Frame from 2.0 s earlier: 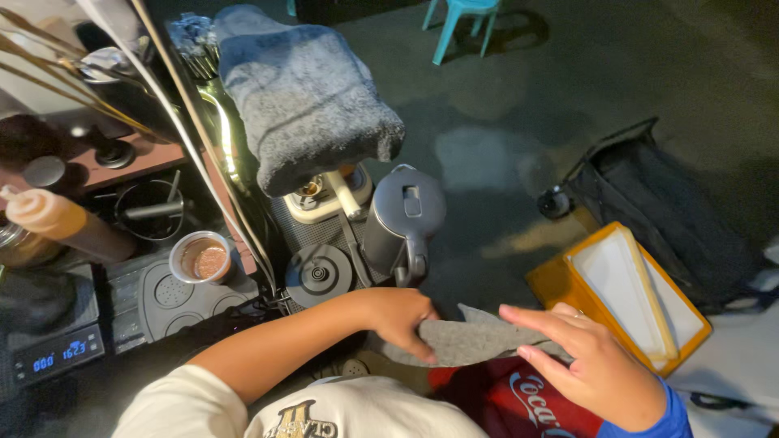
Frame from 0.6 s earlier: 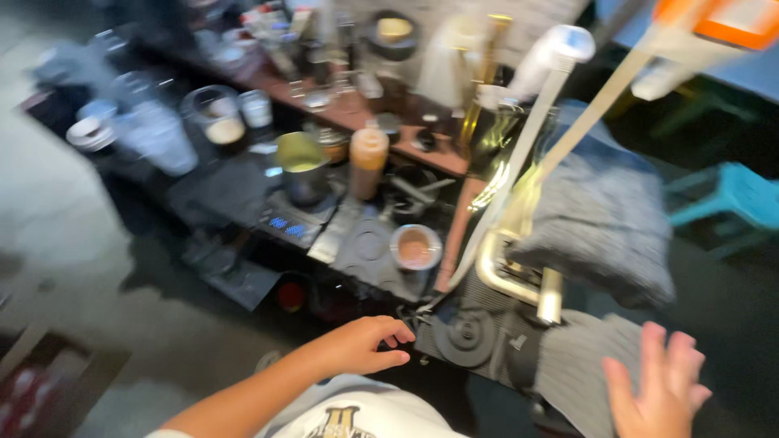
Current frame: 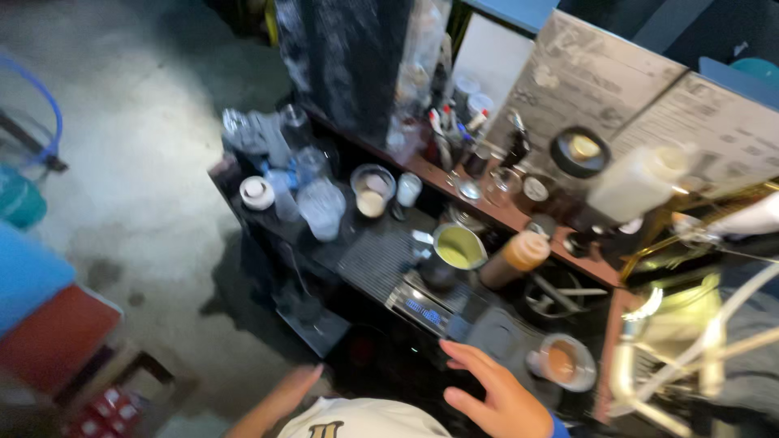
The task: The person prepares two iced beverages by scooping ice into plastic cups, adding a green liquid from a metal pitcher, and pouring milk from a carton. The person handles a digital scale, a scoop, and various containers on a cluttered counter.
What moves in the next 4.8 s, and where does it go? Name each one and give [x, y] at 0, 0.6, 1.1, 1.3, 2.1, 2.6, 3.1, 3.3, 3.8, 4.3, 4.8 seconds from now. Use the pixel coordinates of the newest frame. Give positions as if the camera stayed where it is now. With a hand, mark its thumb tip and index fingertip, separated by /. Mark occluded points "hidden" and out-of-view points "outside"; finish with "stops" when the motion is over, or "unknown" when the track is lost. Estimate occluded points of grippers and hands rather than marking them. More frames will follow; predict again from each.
metal pitcher of green liquid: [455, 253] [455, 253] [463, 270] [466, 274] [481, 299] stops
plastic cup with beige liquid: [371, 191] [371, 191] [371, 191] [371, 191] [405, 197] outside outside outside outside outside outside
left hand: [325, 368]/[311, 352] [333, 224]/[310, 186] [323, 235]/[300, 211] [338, 257]/[329, 232] [395, 224]/[415, 169] outside outside outside outside outside outside
right hand: [452, 392]/[448, 341] [413, 240]/[419, 231] [471, 307]/[461, 317] [475, 310]/[468, 311] [477, 379]/[510, 369] outside outside outside unknown

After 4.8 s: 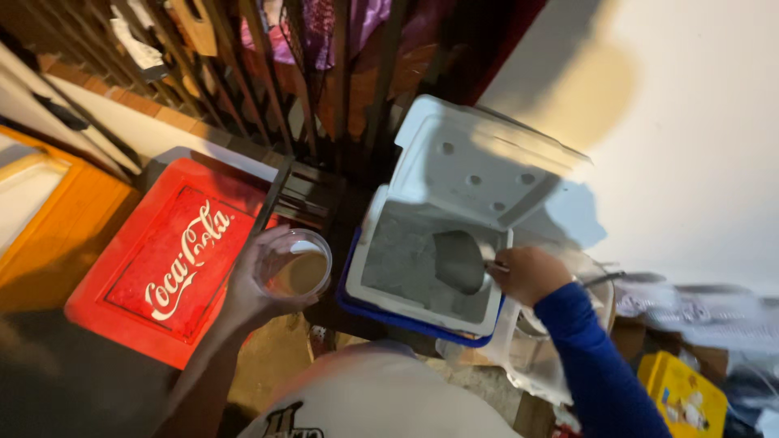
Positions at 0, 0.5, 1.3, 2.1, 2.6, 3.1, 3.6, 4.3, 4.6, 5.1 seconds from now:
plastic cup with beige liquid: [295, 264] [292, 251] outside outside outside outside outside outside outside outside
metal ice scoop: [463, 260] [462, 242] hidden hidden hidden hidden hidden hidden hidden hidden
left hand: [313, 299]/[286, 231] [309, 291]/[284, 220] outside/[39, 437] unknown
right hand: [488, 267]/[502, 269] [483, 247]/[494, 233] [114, 420]/[54, 389] unknown

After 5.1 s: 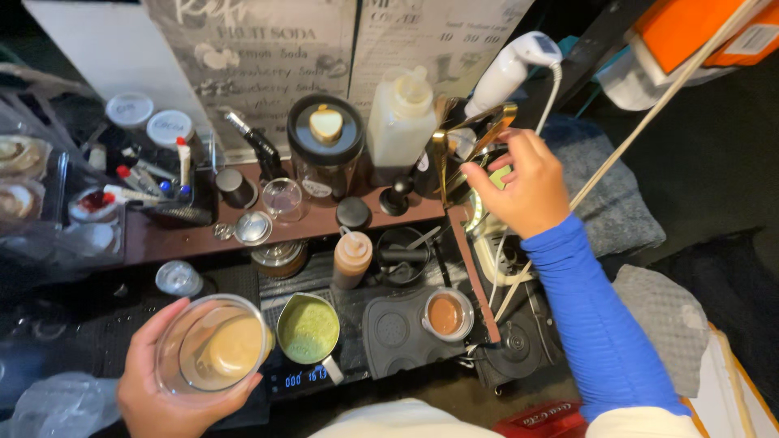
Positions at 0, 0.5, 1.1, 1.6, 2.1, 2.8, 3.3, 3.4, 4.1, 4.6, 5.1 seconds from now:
plastic cup with beige liquid: [217, 347] [202, 318] [200, 302] [283, 299] [494, 324] outside outside outside outside outside outside
metal knife: hidden hidden hidden [538, 309] [548, 354] outside outside outside outside outside hidden
gold metal tongs: [487, 139] [508, 118] [510, 110] [510, 110] hidden hidden hidden hidden hidden hidden hidden
left hand: [257, 373]/[184, 303] [156, 311]/[166, 282] [171, 292]/[181, 267] [267, 288]/[274, 261] [487, 354]/[497, 278] outside outside outside outside outside outside
right hand: [468, 166]/[494, 139] [498, 115]/[516, 107] [577, 181]/[568, 154] [546, 347]/[550, 338] [557, 384]/[566, 382] outside outside outside outside outside outside

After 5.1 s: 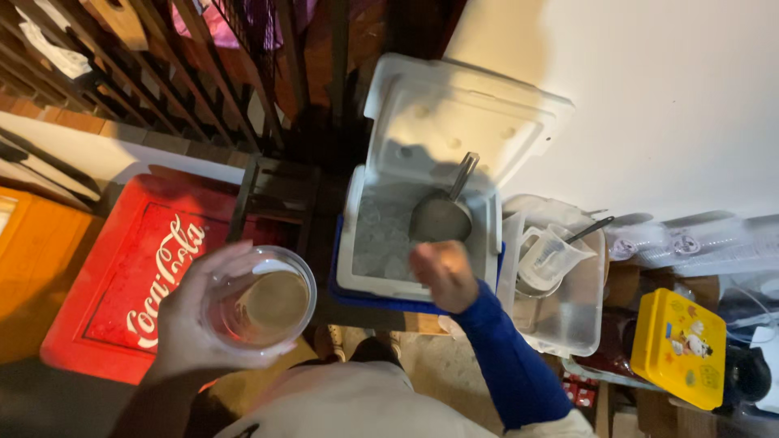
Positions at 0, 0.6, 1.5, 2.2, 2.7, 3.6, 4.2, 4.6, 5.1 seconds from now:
plastic cup with beige liquid: [259, 299] [248, 299] [255, 301] [249, 303] [266, 295] [268, 284] [279, 288] [273, 299] [275, 290]
metal knife: hidden hidden hidden [452, 281] [438, 261] [489, 269] [470, 275] [454, 283] [451, 273]
left hand: [289, 347]/[246, 246] [277, 345]/[232, 249] [283, 341]/[237, 248] [278, 342]/[233, 248] [293, 340]/[256, 242] [293, 334]/[257, 233] [300, 337]/[271, 232] [295, 340]/[266, 236] [298, 342]/[262, 236]
right hand: [424, 251]/[430, 273] [445, 212]/[447, 246] [448, 226]/[446, 258] [475, 245]/[472, 278] [479, 249]/[467, 278] [545, 264]/[531, 283] [527, 254]/[509, 280] [481, 255]/[478, 275] [443, 275]/[446, 300]

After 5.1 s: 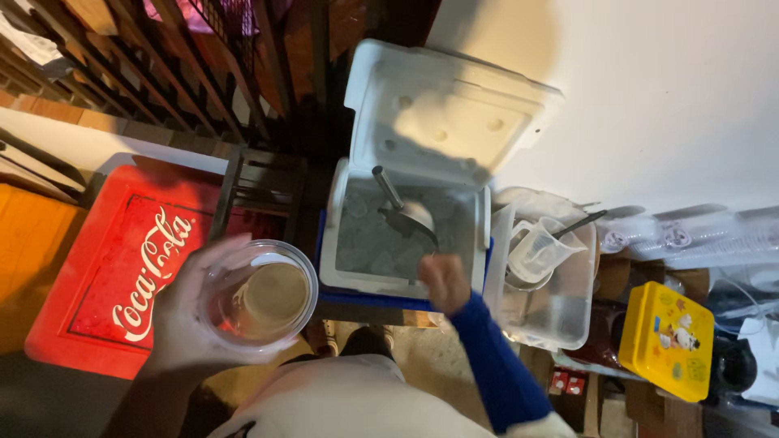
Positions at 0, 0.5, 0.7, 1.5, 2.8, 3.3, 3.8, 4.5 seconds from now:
plastic cup with beige liquid: [262, 294] [257, 297] [257, 299] [254, 305] [259, 311] [244, 320] [233, 316] [230, 312]
metal knife: [441, 262] [436, 252] [431, 260] [451, 263] [377, 243] [383, 241] [385, 229] [395, 243]
left hand: [290, 345]/[244, 241] [286, 342]/[239, 242] [287, 345]/[238, 243] [287, 347]/[231, 249] [288, 356]/[240, 256] [277, 353]/[220, 259] [272, 353]/[209, 259] [269, 354]/[208, 260]
right hand: [432, 265]/[438, 288] [468, 241]/[470, 275] [458, 245]/[463, 270] [502, 245]/[497, 276] [418, 213]/[419, 243] [398, 204]/[396, 233] [415, 202]/[411, 229] [414, 213]/[415, 240]

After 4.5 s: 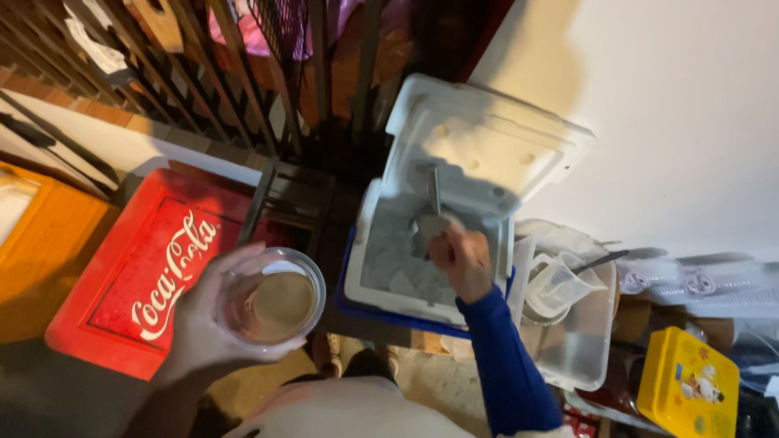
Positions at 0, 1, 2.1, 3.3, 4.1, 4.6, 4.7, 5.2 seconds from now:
plastic cup with beige liquid: [273, 298] [275, 308] [273, 303] [357, 315] [239, 283] [264, 269] [265, 269] [270, 261]
metal ice scoop: [435, 224] [435, 224] [435, 224] [435, 224] [422, 261] [429, 283] [436, 284] [418, 280]
metal knife: [426, 257] [411, 257] [411, 245] [516, 304] hidden hidden hidden hidden
left hand: [301, 344]/[261, 246] [301, 355]/[260, 256] [301, 345]/[258, 248] [376, 357]/[348, 260] [265, 315]/[225, 243] [284, 303]/[254, 230] [284, 303]/[254, 230] [289, 296]/[261, 220]
right hand: [448, 230]/[445, 257] [426, 224]/[424, 236] [435, 211]/[422, 237] [513, 317]/[514, 319] [460, 282]/[456, 276] [463, 309]/[465, 310] [468, 313]/[471, 317] [453, 305]/[464, 308]

